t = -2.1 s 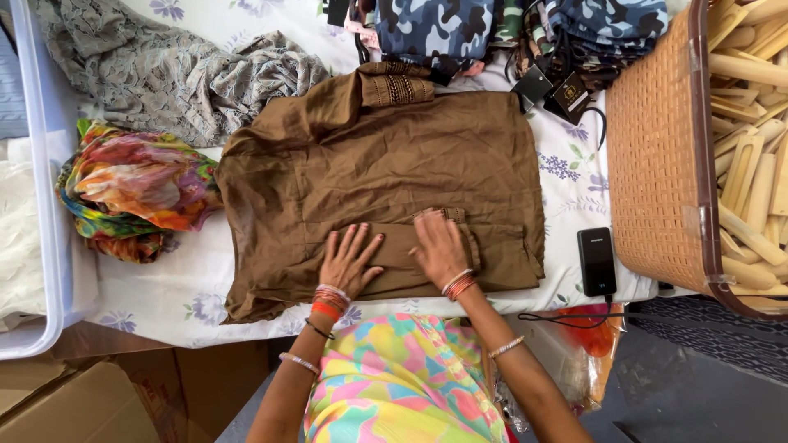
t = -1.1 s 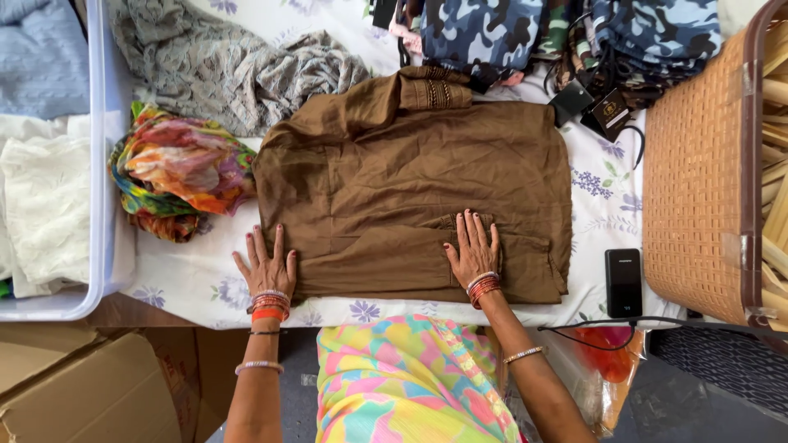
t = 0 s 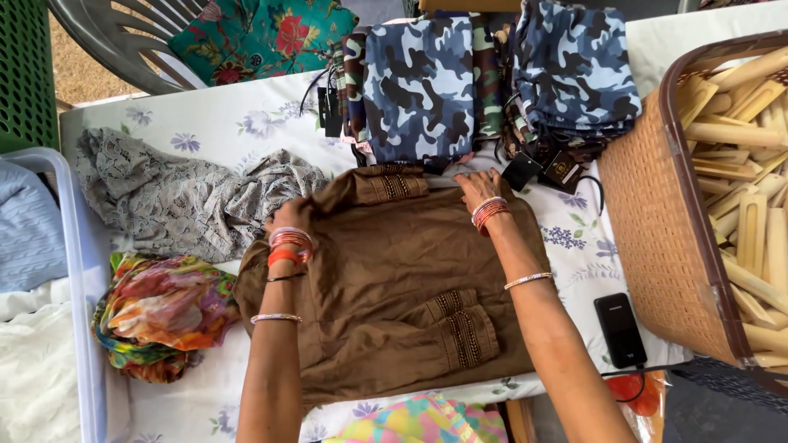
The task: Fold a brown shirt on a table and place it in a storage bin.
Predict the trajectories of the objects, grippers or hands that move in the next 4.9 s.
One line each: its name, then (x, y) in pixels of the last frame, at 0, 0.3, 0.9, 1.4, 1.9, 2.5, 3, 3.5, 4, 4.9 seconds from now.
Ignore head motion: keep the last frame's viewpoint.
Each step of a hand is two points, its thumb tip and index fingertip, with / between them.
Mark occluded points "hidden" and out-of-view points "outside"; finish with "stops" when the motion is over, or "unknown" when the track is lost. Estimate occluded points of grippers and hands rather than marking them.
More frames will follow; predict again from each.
brown shirt: (394, 281) (393, 288) (394, 306) (390, 337) (390, 350) (387, 350) (394, 360) (386, 358) (384, 343) (381, 337)
left hand: (309, 211)/(311, 205) (301, 211)/(294, 205) (298, 262)/(287, 248) (293, 360)/(286, 348) (302, 406)/(289, 394) (244, 327)/(208, 328) (249, 341)/(211, 317) (243, 350)/(199, 324) (233, 312)/(238, 299) (250, 297)/(221, 282)
right hand: (465, 197)/(455, 177) (466, 203)/(464, 195) (484, 248)/(482, 248) (493, 310)/(489, 311) (504, 354)/(493, 352) (394, 331)/(396, 308) (314, 378)/(309, 352) (412, 340)/(414, 314) (467, 303)/(479, 274) (447, 298)/(464, 272)

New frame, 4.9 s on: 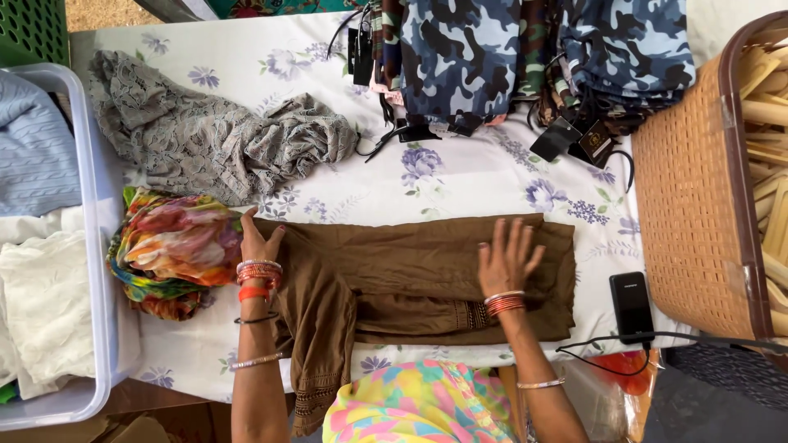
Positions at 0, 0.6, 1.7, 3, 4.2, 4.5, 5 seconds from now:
brown shirt: (412, 277) (404, 281) (420, 275) (421, 291) (415, 283) stops
left hand: (281, 228)/(252, 210) (328, 244)/(312, 212) (310, 219)/(299, 193) (387, 303)/(372, 288) (293, 266)/(285, 259) (291, 256)/(283, 253) (293, 246)/(281, 250)
right hand: (481, 245)/(501, 219) (376, 264)/(375, 231) (516, 216)/(534, 190) (383, 357)/(382, 292) (463, 276)/(446, 261) (457, 265)/(447, 253) (469, 242)/(457, 229)

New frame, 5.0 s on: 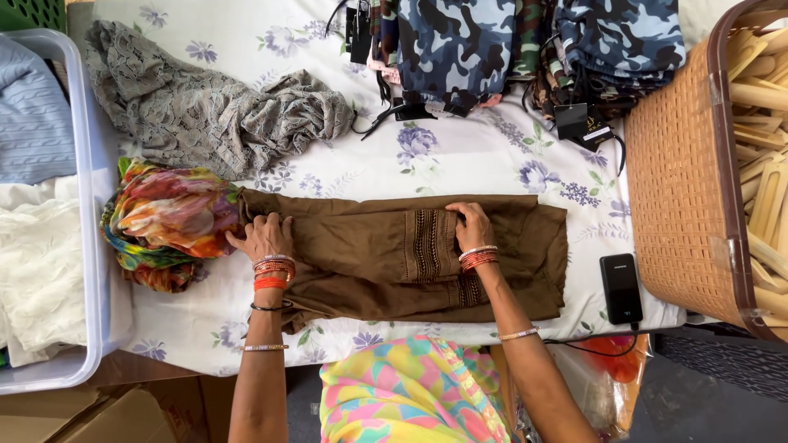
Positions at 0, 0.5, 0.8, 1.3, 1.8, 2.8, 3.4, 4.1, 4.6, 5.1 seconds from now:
left hand: (288, 220)/(277, 223) (370, 255)/(358, 223) (339, 245)/(316, 216) (323, 213)/(322, 190) (284, 201)/(278, 195) (308, 209)/(310, 203) (306, 206)/(305, 202) (336, 213)/(325, 187) (330, 228)/(310, 193) (369, 225)/(356, 188)
right hand: (463, 219)/(451, 206) (387, 253)/(395, 218) (402, 246)/(409, 211) (392, 239)/(406, 202) (406, 230)/(422, 196) (424, 209)/(426, 204) (432, 198)/(431, 201) (387, 234)/(400, 196) (434, 228)/(457, 195) (478, 235)/(500, 207)

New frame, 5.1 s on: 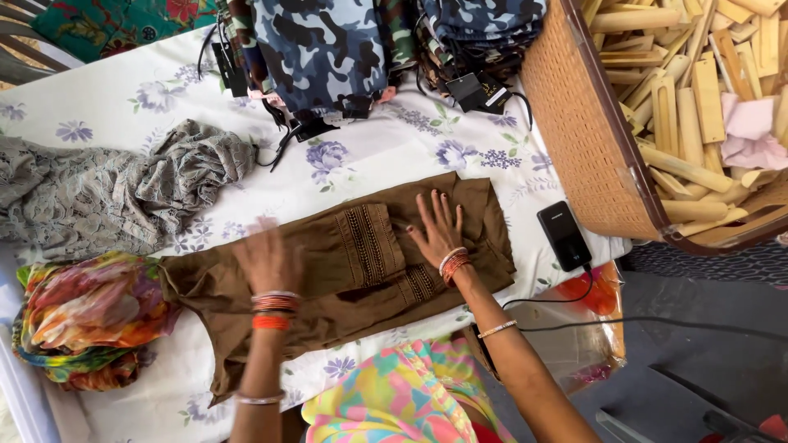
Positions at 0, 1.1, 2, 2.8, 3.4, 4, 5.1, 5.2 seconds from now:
brown shirt: (345, 271) (348, 277) (353, 282) (339, 285) (320, 291) (331, 286) (303, 304) (295, 306)
left hand: (302, 252)/(274, 220) (420, 263)/(396, 236) (388, 249)/(385, 223) (394, 252)/(384, 224) (368, 250)/(362, 230) (308, 286)/(303, 290) (275, 283)/(254, 267) (246, 306)/(236, 293)
right hand: (412, 227)/(424, 193) (442, 238)/(476, 222) (438, 238)/(469, 225) (416, 247)/(439, 229) (369, 260)/(395, 238) (392, 252)/(407, 220) (310, 307)/(311, 272) (295, 318)/(291, 278)

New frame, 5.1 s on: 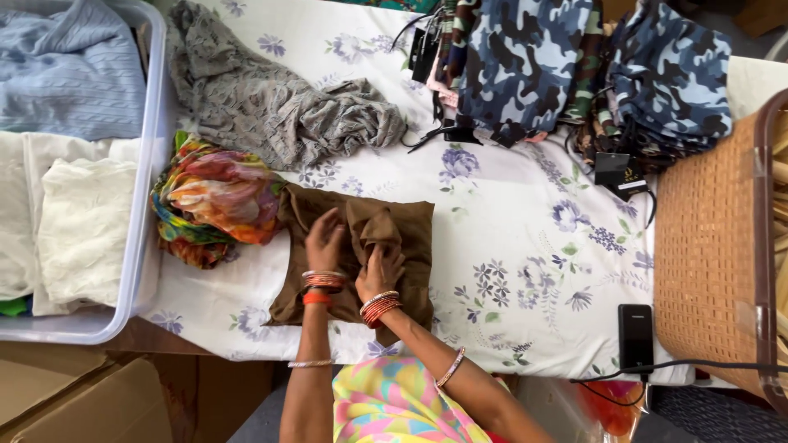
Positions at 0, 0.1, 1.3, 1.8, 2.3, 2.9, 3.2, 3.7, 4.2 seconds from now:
brown shirt: (359, 262) (355, 260) (355, 270) (440, 268) (459, 278) (458, 275) (463, 276) (465, 263) (471, 272)
left hand: (345, 232)/(336, 209) (314, 238)/(310, 223) (413, 316)/(424, 298) (479, 345)/(498, 321) (388, 338)/(392, 324) (391, 283)/(378, 283) (395, 284)/(373, 258) (424, 290)/(420, 252) (456, 274)/(454, 242)
right hand: (362, 269)/(382, 238) (350, 270)/(369, 234) (416, 224)/(439, 202) (516, 248)/(543, 233) (461, 238)/(479, 207) (456, 212)/(468, 203) (448, 222)/(468, 196) (453, 318)/(468, 285) (491, 341)/(509, 317)

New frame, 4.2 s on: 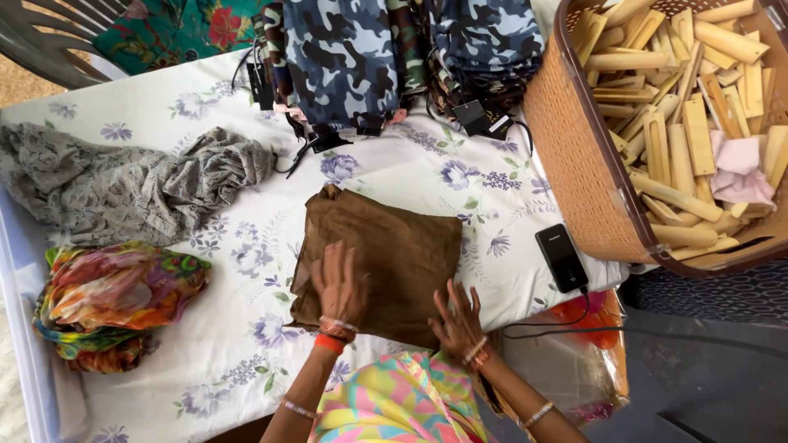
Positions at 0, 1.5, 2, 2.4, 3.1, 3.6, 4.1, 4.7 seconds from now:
brown shirt: (379, 267) (384, 271) (328, 284) (349, 329) (342, 302) (343, 291) (340, 304) (352, 297)
left hand: (367, 276)/(350, 248) (357, 293)/(378, 305) (359, 296)/(375, 297) (319, 296)/(341, 290) (231, 309)/(268, 287) (338, 353)/(328, 324) (318, 325)/(314, 308) (345, 264)/(328, 232)
right hand: (430, 321)/(434, 292) (435, 274)/(464, 257) (375, 339)/(364, 312) (383, 367)/(355, 370) (412, 320)/(403, 320) (400, 357)/(380, 337) (381, 352)/(372, 330) (380, 263)/(387, 234)

